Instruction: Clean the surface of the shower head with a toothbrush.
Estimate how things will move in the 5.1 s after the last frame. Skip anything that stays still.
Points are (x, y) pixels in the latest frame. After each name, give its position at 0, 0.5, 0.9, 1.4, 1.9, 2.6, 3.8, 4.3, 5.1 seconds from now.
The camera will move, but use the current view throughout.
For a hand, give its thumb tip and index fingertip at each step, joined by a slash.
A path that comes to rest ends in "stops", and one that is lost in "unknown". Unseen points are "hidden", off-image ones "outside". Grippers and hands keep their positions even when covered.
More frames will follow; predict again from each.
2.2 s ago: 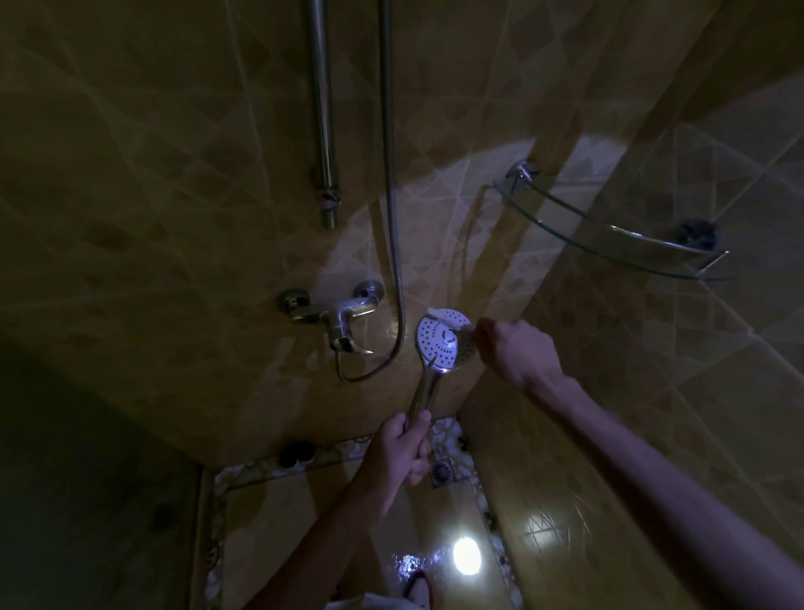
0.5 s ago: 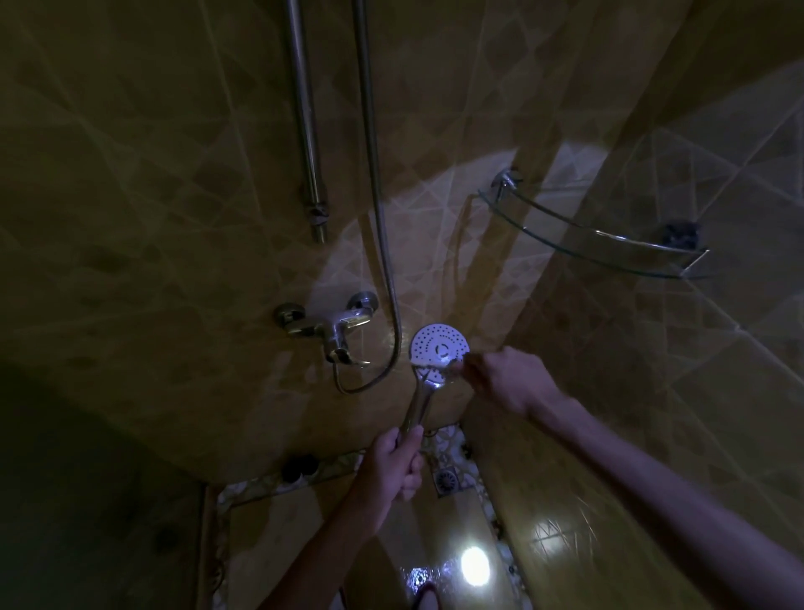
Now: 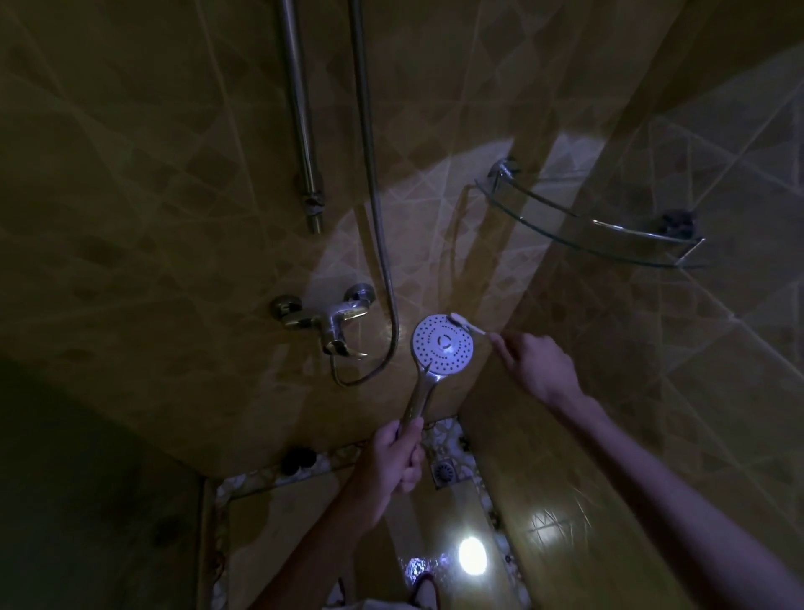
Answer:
chrome shower head: (435, 365) (434, 363) (431, 364) (424, 367) (420, 368) (417, 363) (421, 356) stops
white toothbrush: (484, 333) (486, 336) (487, 346) (468, 381) (471, 378) (450, 367) (447, 314) (453, 317) (468, 322)
left hand: (421, 421)/(416, 440) (423, 419)/(417, 438) (420, 422)/(418, 440) (415, 422)/(411, 444) (410, 421)/(404, 442) (408, 415)/(402, 434) stops
right hand: (491, 335)/(497, 347) (496, 339)/(497, 352) (495, 348)/(497, 364) (477, 387)/(483, 408) (480, 381)/(487, 412) (459, 362)/(471, 374) (452, 311)/(470, 318) (456, 312)/(477, 323) (473, 320)/(490, 335)

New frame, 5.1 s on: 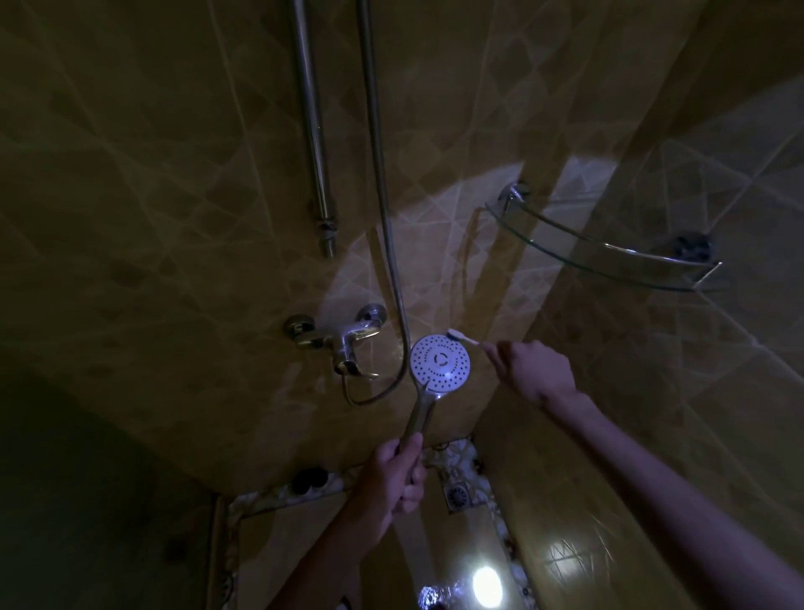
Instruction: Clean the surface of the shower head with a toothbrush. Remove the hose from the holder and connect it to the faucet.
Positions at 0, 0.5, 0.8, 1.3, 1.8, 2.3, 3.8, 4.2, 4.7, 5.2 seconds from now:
chrome shower head: (433, 384) (428, 379) (428, 379) (428, 382) (417, 387) (419, 397) (436, 368) (433, 364) (384, 369) (298, 403)
white toothbrush: (479, 345) (470, 366) (479, 362) (478, 379) (460, 404) (441, 403) (595, 223) stops
left hand: (423, 438)/(417, 458) (420, 433)/(415, 453) (420, 431)/(418, 453) (422, 434)/(420, 455) (412, 437)/(410, 461) (409, 448)/(403, 467) (423, 420)/(422, 441) (423, 416)/(420, 437) (376, 423)/(377, 443) (307, 456)/(311, 464)
right hand: (484, 343)/(501, 357) (480, 368)/(496, 388) (486, 364)/(496, 377) (487, 384)/(492, 399) (470, 406)/(474, 418) (450, 402)/(465, 420) (608, 230)/(604, 230) (602, 220)/(605, 219) (487, 266)/(479, 257) (391, 318)/(386, 317)

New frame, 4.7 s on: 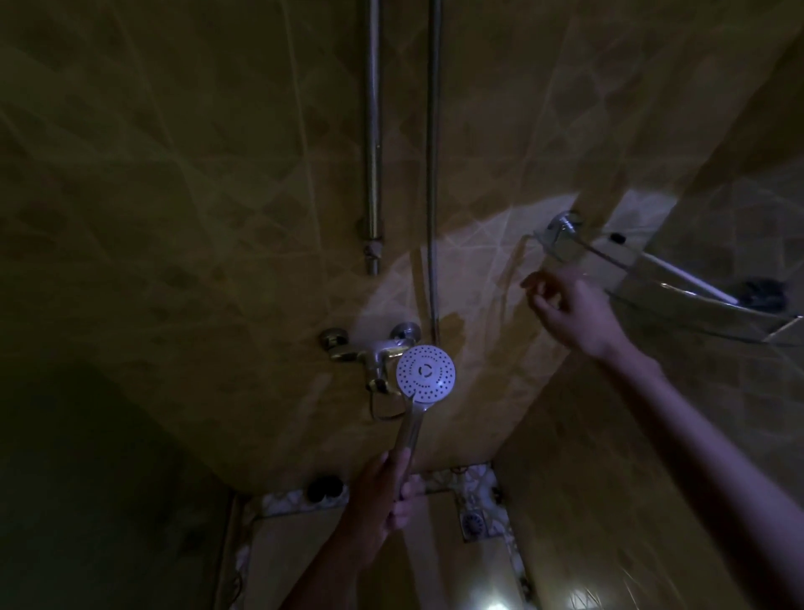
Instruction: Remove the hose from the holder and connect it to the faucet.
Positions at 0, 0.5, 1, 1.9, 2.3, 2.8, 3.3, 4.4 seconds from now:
chrome shower head: (420, 395) (330, 421) (309, 378) (223, 84) (218, 47) (222, 61) (244, 65) (274, 332)
metal shower hose: (432, 258) (432, 263) (429, 260) (431, 226) (458, 202) (443, 188) (516, 186) (406, 500)
left hand: (408, 450)/(408, 472) (336, 477)/(339, 485) (332, 447)/(339, 441) (266, 203)/(273, 202) (265, 171)/(267, 174) (260, 174)/(265, 173) (282, 176)/(289, 182) (302, 396)/(307, 397)
right hand: (536, 299)/(528, 289) (428, 341)/(423, 340) (429, 311)/(422, 310) outside outside outside outside (399, 361)/(403, 377)

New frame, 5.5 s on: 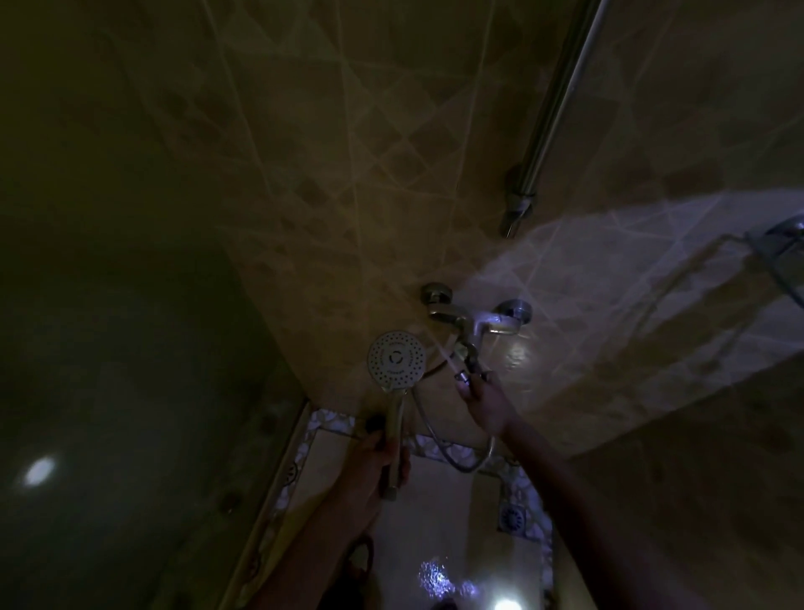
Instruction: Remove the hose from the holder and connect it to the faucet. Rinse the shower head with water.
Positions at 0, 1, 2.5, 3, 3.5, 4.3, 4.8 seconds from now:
chrome shower head: (396, 384) (381, 425) (408, 412) (415, 410) stops
metal shower hose: (464, 469) (424, 545) (434, 509) (444, 516) (441, 507) (447, 506) (442, 516)
left hand: (399, 446)/(406, 443) (372, 481)/(371, 494) (398, 456)/(394, 465) (403, 458)/(398, 465) (403, 460)/(400, 465) (399, 459)/(395, 466) (399, 461)/(394, 468)
right hand: (462, 388)/(468, 393) (426, 430)/(424, 446) (436, 412)/(452, 436) (443, 411)/(459, 440) (459, 400)/(469, 436) (443, 416)/(458, 444) (452, 412)/(464, 436)

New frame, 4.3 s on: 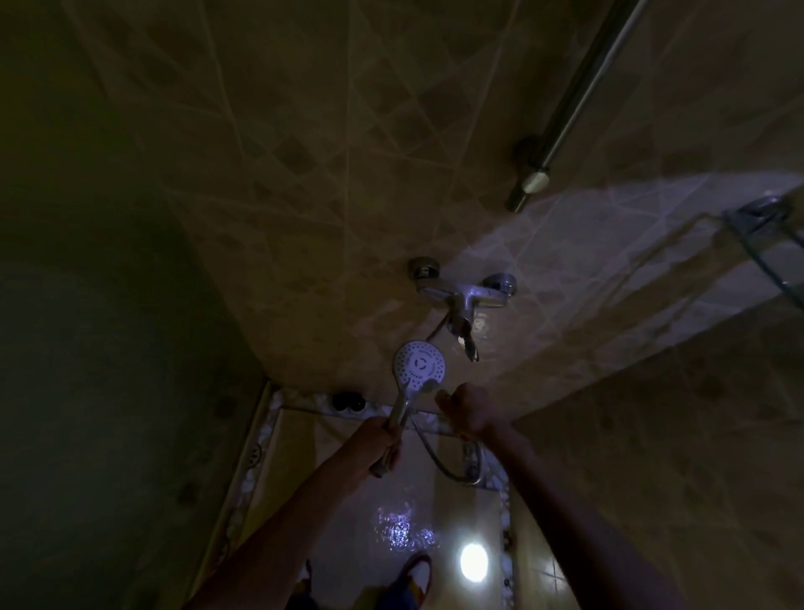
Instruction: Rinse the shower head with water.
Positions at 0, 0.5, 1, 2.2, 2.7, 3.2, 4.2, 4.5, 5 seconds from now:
metal shower hose: (452, 477) (446, 487) (435, 484) (430, 487) (434, 488) (436, 483) (445, 472) (429, 477) (432, 477)
left hand: (396, 436)/(395, 444) (396, 438)/(394, 446) (408, 435)/(399, 449) (392, 439)/(389, 453) (388, 437)/(385, 444) (386, 438)/(386, 450) (379, 435)/(379, 440) (376, 431)/(377, 432) (380, 427)/(381, 429)
right hand: (441, 391)/(459, 417) (450, 386)/(462, 408) (447, 375)/(461, 394) (449, 375)/(460, 398) (443, 372)/(455, 391) (442, 364)/(454, 384) (421, 367)/(435, 383) (437, 373)/(452, 389) (443, 369)/(454, 385)

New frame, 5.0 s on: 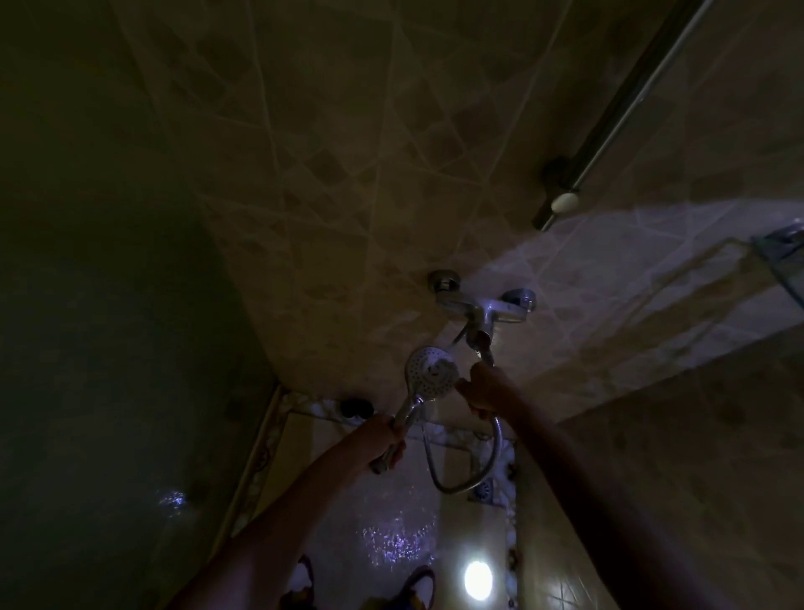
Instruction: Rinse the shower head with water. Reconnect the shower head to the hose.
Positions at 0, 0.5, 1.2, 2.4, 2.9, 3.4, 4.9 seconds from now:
chrome shower head: (420, 394) (416, 393) (413, 389) (437, 330) (490, 254) (582, 248) (633, 258)
metal shower hose: (448, 491) (447, 484) (494, 463) (469, 530) (493, 547) (585, 550) (609, 582)
left hand: (397, 437)/(398, 440) (394, 437)/(396, 440) (405, 432)/(399, 440) (432, 406)/(438, 390) (505, 337)/(507, 312) (604, 329)/(607, 318) (696, 298)/(675, 344)
right hand: (462, 382)/(473, 398) (462, 368)/(468, 392) (478, 365)/(481, 362) (495, 369)/(492, 396) (536, 390)/(532, 388) (592, 409)/(591, 411) (647, 416)/(640, 425)

